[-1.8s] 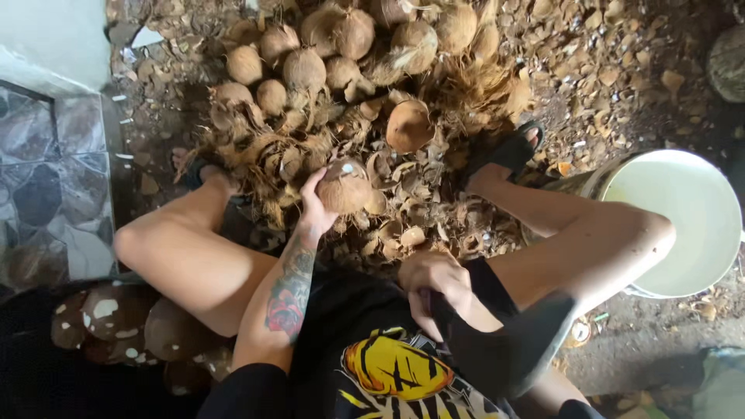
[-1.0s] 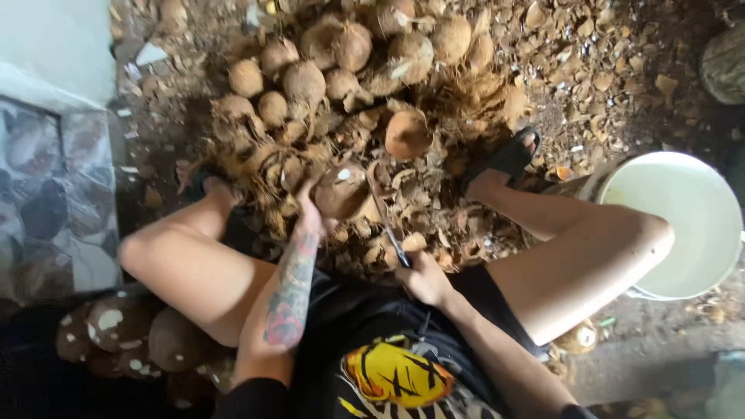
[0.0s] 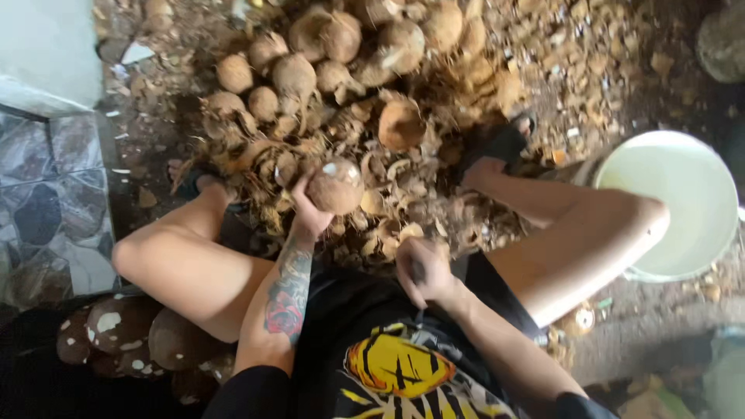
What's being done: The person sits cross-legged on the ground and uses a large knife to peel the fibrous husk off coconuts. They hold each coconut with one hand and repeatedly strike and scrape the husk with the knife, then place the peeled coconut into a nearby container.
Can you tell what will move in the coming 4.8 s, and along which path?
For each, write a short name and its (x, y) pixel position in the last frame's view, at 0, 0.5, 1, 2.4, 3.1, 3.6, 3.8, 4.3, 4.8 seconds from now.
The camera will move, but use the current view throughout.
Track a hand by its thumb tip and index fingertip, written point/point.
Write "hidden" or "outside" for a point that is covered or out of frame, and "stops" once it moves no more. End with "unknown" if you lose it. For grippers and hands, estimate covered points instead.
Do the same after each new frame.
large curved knife: (419, 263) (497, 305) (461, 209) (369, 228) (371, 222) (501, 248) (374, 213) (502, 220) (381, 221)
left hand: (310, 175)/(328, 170) (314, 172)/(314, 173) (305, 174)/(321, 173) (313, 167)/(330, 164) (310, 167)/(330, 165) (306, 169)/(318, 163) (311, 166)/(323, 162) (294, 177)/(330, 162) (323, 185)/(333, 178)
right hand: (395, 274)/(399, 278) (398, 277)/(398, 276) (403, 266)/(401, 270) (386, 290)/(388, 293) (391, 281)/(398, 288) (396, 302)/(399, 296) (392, 268)/(400, 279) (419, 283)/(434, 284) (394, 276)/(400, 282)

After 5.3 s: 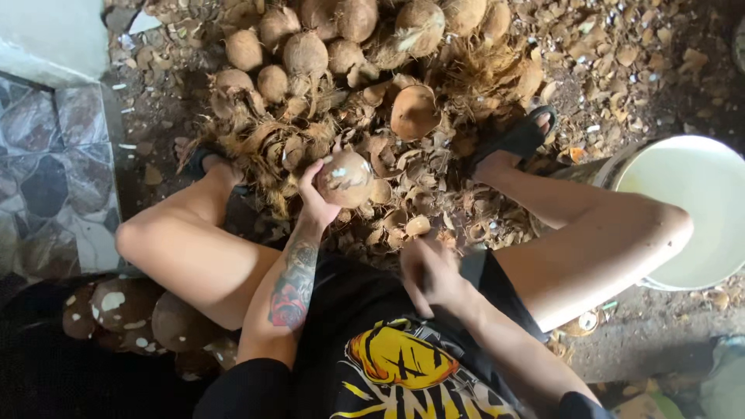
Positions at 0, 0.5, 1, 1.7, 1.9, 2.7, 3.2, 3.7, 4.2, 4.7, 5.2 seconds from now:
partly shelled brown coconut: (345, 178) (344, 185) (343, 177) (343, 184) (336, 181) (339, 176) (337, 172) (331, 165) (342, 182) (342, 172) (341, 170)
large curved knife: (456, 279) (522, 310) (489, 211) (476, 306) (418, 204) (468, 294) (453, 213) (405, 191) (408, 216) (402, 216) (381, 202)
left hand: (319, 163)/(331, 159) (327, 163)/(337, 163) (328, 153)/(336, 152) (326, 156)/(342, 162) (310, 155)/(325, 153) (312, 156)/(338, 156) (312, 153)/(333, 155) (306, 147)/(329, 149) (310, 151)/(331, 149) (315, 151)/(334, 150) (323, 151)/(334, 153)
right hand: (400, 276)/(403, 274) (408, 280)/(416, 281) (411, 258)/(416, 263) (409, 253)/(412, 262) (406, 244)/(410, 266) (398, 271)/(399, 279) (410, 265)/(409, 260) (402, 253)/(405, 253) (401, 251)/(404, 269) (400, 258)/(400, 266) (392, 244)/(396, 242)

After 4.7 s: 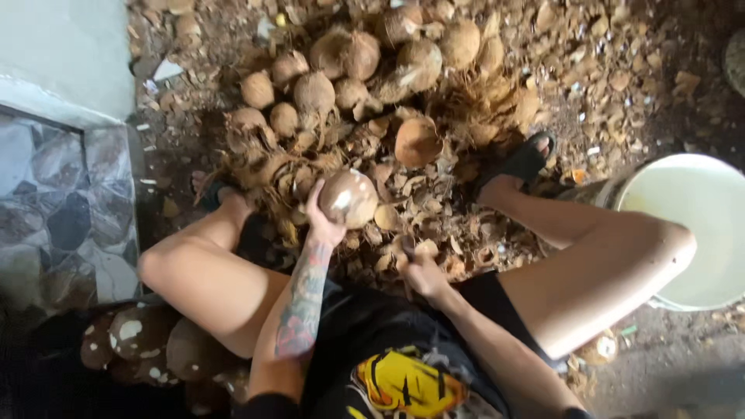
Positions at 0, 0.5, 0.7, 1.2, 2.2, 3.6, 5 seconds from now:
large curved knife: (407, 239) (386, 226) (386, 219) (493, 318) (431, 253) (428, 239) (409, 232)
left hand: (322, 180)/(340, 178) (330, 179)/(340, 181) (329, 180)/(345, 187) (323, 185)/(339, 184) (332, 192)/(343, 195) (356, 196)/(340, 178) (323, 184)/(336, 181)
right hand: (408, 280)/(408, 289) (399, 266)/(403, 265) (399, 276)/(405, 268) (414, 296)/(416, 306) (413, 275)/(416, 279) (418, 276)/(418, 279) (398, 262)/(403, 265)

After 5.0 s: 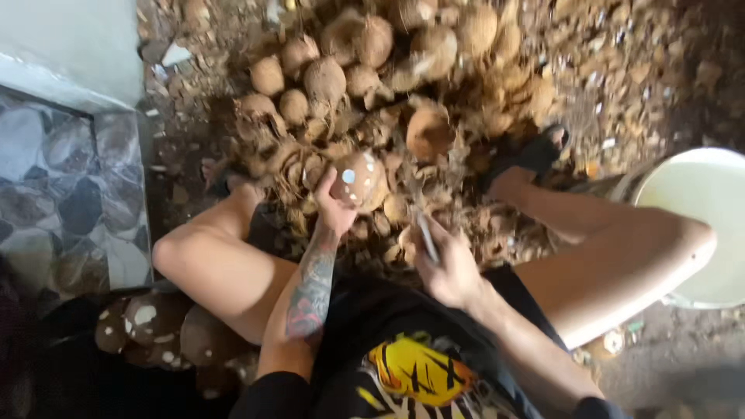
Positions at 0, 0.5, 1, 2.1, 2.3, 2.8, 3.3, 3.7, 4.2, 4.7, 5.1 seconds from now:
partly shelled brown coconut: (357, 183) (345, 173) (354, 187) (357, 191) (355, 188) (353, 181) (358, 185) (355, 189) (362, 189) (356, 179) (360, 178)
large curved knife: (421, 221) (406, 183) (392, 213) (452, 212) (390, 221) (432, 235) (400, 204) (423, 220) (399, 212) (391, 194) (402, 199)
left hand: (332, 172)/(346, 168) (316, 161)/(333, 162) (338, 165)/(348, 167) (339, 166)/(354, 172) (343, 166)/(351, 169) (335, 167)/(346, 173) (364, 177)/(336, 165) (331, 173)/(339, 162) (346, 164)/(354, 174) (319, 165)/(342, 158) (335, 166)/(348, 168)
right hand: (409, 251)/(415, 254) (414, 242)/(417, 241) (404, 251)/(394, 243) (422, 254)/(419, 256) (401, 251)/(408, 246) (397, 257)/(401, 234) (400, 264)/(400, 266) (417, 253)/(428, 270) (408, 253)/(399, 252) (374, 241)/(378, 255) (407, 253)/(410, 246)

